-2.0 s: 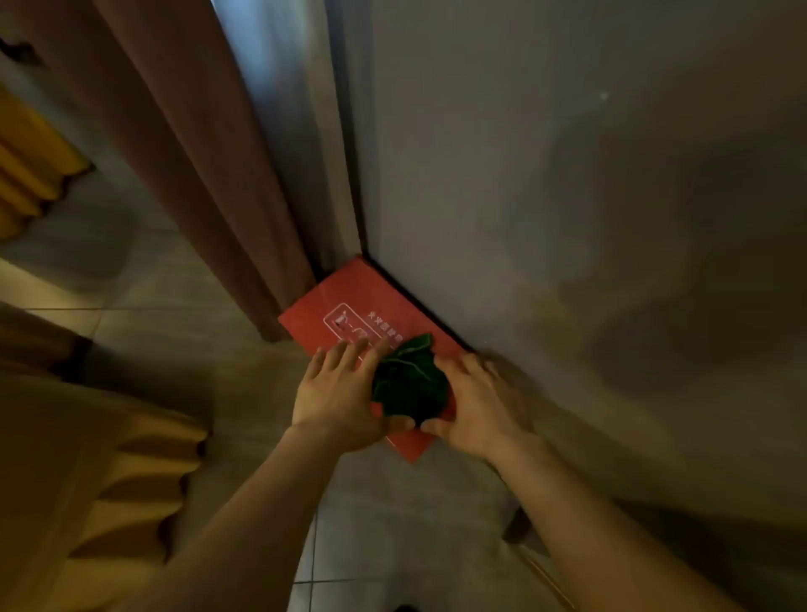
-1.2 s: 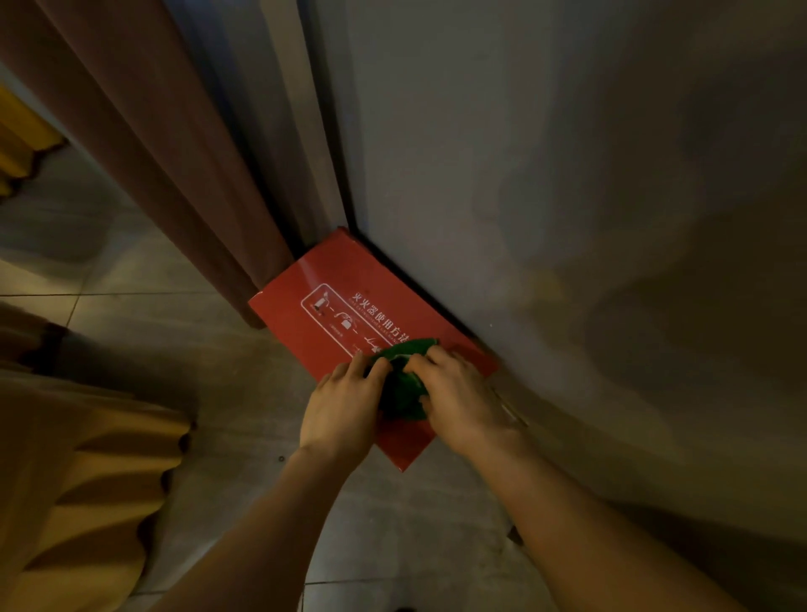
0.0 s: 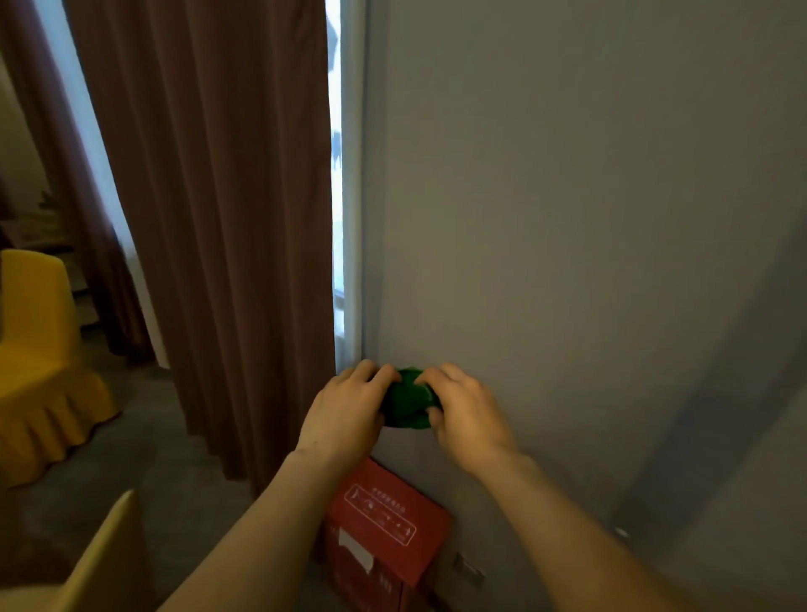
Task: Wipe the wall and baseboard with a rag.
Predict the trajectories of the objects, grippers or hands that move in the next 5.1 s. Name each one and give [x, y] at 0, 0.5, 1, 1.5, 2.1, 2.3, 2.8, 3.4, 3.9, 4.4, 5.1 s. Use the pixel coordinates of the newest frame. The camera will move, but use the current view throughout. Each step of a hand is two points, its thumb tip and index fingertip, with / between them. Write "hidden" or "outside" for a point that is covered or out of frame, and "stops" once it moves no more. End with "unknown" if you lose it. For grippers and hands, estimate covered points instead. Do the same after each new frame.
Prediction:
green rag: [409, 399] [383, 339] [429, 343] outside hidden hidden outside outside outside outside outside
left hand: [378, 407]/[395, 376] [342, 345]/[366, 300] [374, 347]/[403, 295] [804, 410]/outside unknown
right hand: [436, 408]/[416, 386] [428, 350]/[400, 319] [483, 353]/[450, 318] outside unknown

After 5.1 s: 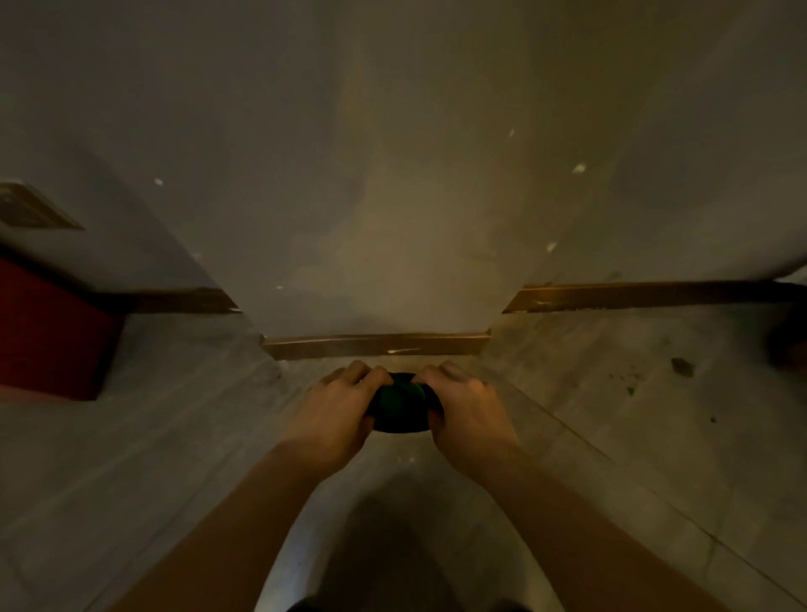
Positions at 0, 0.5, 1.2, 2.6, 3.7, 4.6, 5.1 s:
green rag: [402, 403] [393, 392] [380, 383] [375, 373] [451, 368] [421, 395] [397, 407]
left hand: [374, 414]/[391, 381] [377, 401]/[386, 378] [387, 388]/[380, 373] [388, 417]/[365, 375] [387, 415]/[368, 368] [399, 418]/[385, 358] [389, 405]/[393, 370]
right hand: [427, 408]/[412, 386] [409, 397]/[399, 378] [379, 402]/[389, 355] [387, 374]/[374, 355] [473, 374]/[457, 347] [424, 388]/[434, 366] [394, 401]/[405, 378]

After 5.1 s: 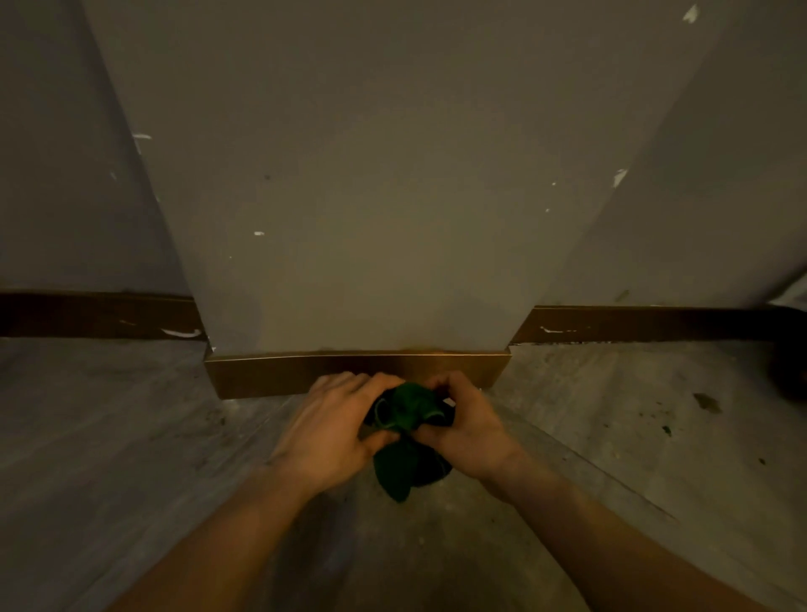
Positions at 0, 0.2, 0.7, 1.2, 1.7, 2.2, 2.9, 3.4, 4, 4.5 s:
green rag: [411, 435] [410, 429] [488, 355] [628, 311] [628, 353] [591, 359] [587, 358] [563, 348] [555, 343] [578, 345]
left hand: [399, 434]/[404, 380] [397, 421]/[398, 378] [476, 350]/[473, 314] [613, 306]/[601, 270] [622, 349]/[616, 321] [585, 356]/[581, 331] [591, 390]/[543, 343] [584, 395]/[538, 361] [586, 397]/[538, 358] [585, 393]/[544, 349]
right hand: [407, 425]/[421, 390] [397, 445]/[419, 390] [499, 361]/[501, 322] [644, 313]/[645, 270] [631, 360]/[631, 331] [592, 378]/[585, 328] [599, 374]/[586, 335] [577, 370]/[557, 333] [570, 343]/[547, 333] [599, 360]/[577, 336]

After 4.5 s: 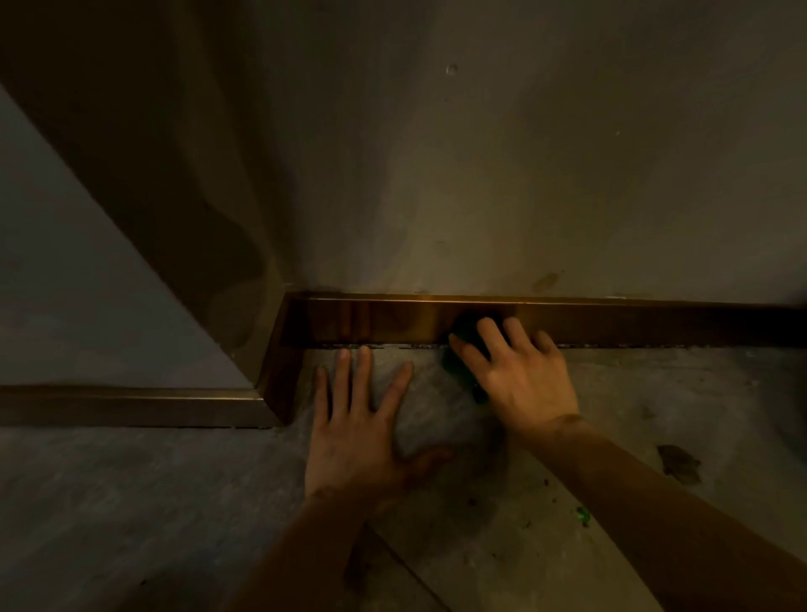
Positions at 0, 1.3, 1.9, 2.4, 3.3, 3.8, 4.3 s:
green rag: [469, 356] [473, 425] [429, 455] [403, 463] [35, 510] hidden outside
left hand: [446, 446]/[405, 360] [452, 480]/[423, 354] [390, 468]/[412, 403] [367, 468]/[391, 406] outside/[25, 406] unknown
right hand: [497, 384]/[470, 340] [468, 416]/[495, 363] [450, 480]/[444, 436] [437, 473]/[422, 438] [132, 521]/[29, 446] unknown

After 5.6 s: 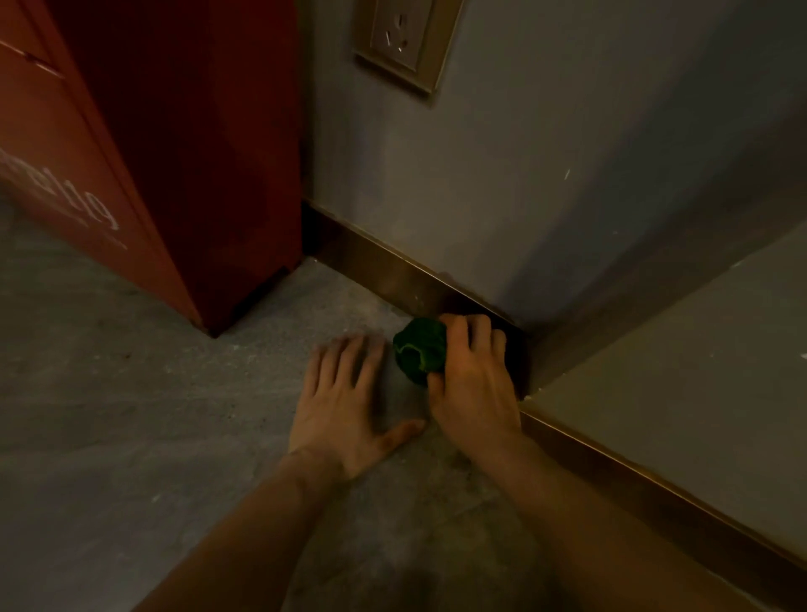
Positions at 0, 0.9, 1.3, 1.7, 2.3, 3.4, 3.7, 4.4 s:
green rag: [424, 351] [399, 315] [437, 317] [468, 330] [431, 367] [375, 448] [391, 475] [401, 552]
left hand: [425, 419]/[382, 333] [417, 425]/[377, 349] [418, 426]/[378, 351] [418, 427]/[379, 348] [421, 429]/[380, 350] [375, 475]/[376, 432] [376, 492]/[379, 454] [350, 550]/[368, 488]
right hand: [429, 378]/[441, 325] [408, 339]/[400, 315] [438, 348]/[437, 337] [459, 358]/[464, 351] [426, 383]/[429, 366] [370, 509]/[376, 405] [416, 499]/[401, 437] [465, 551]/[433, 510]

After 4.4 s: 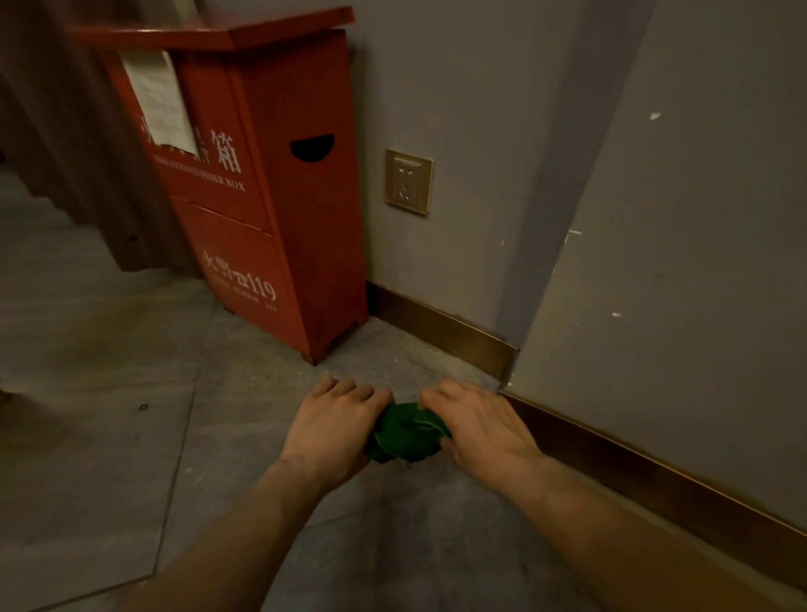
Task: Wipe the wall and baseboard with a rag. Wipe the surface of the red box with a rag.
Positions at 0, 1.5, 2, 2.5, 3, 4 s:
green rag: [407, 432] hidden hidden hidden hidden outside

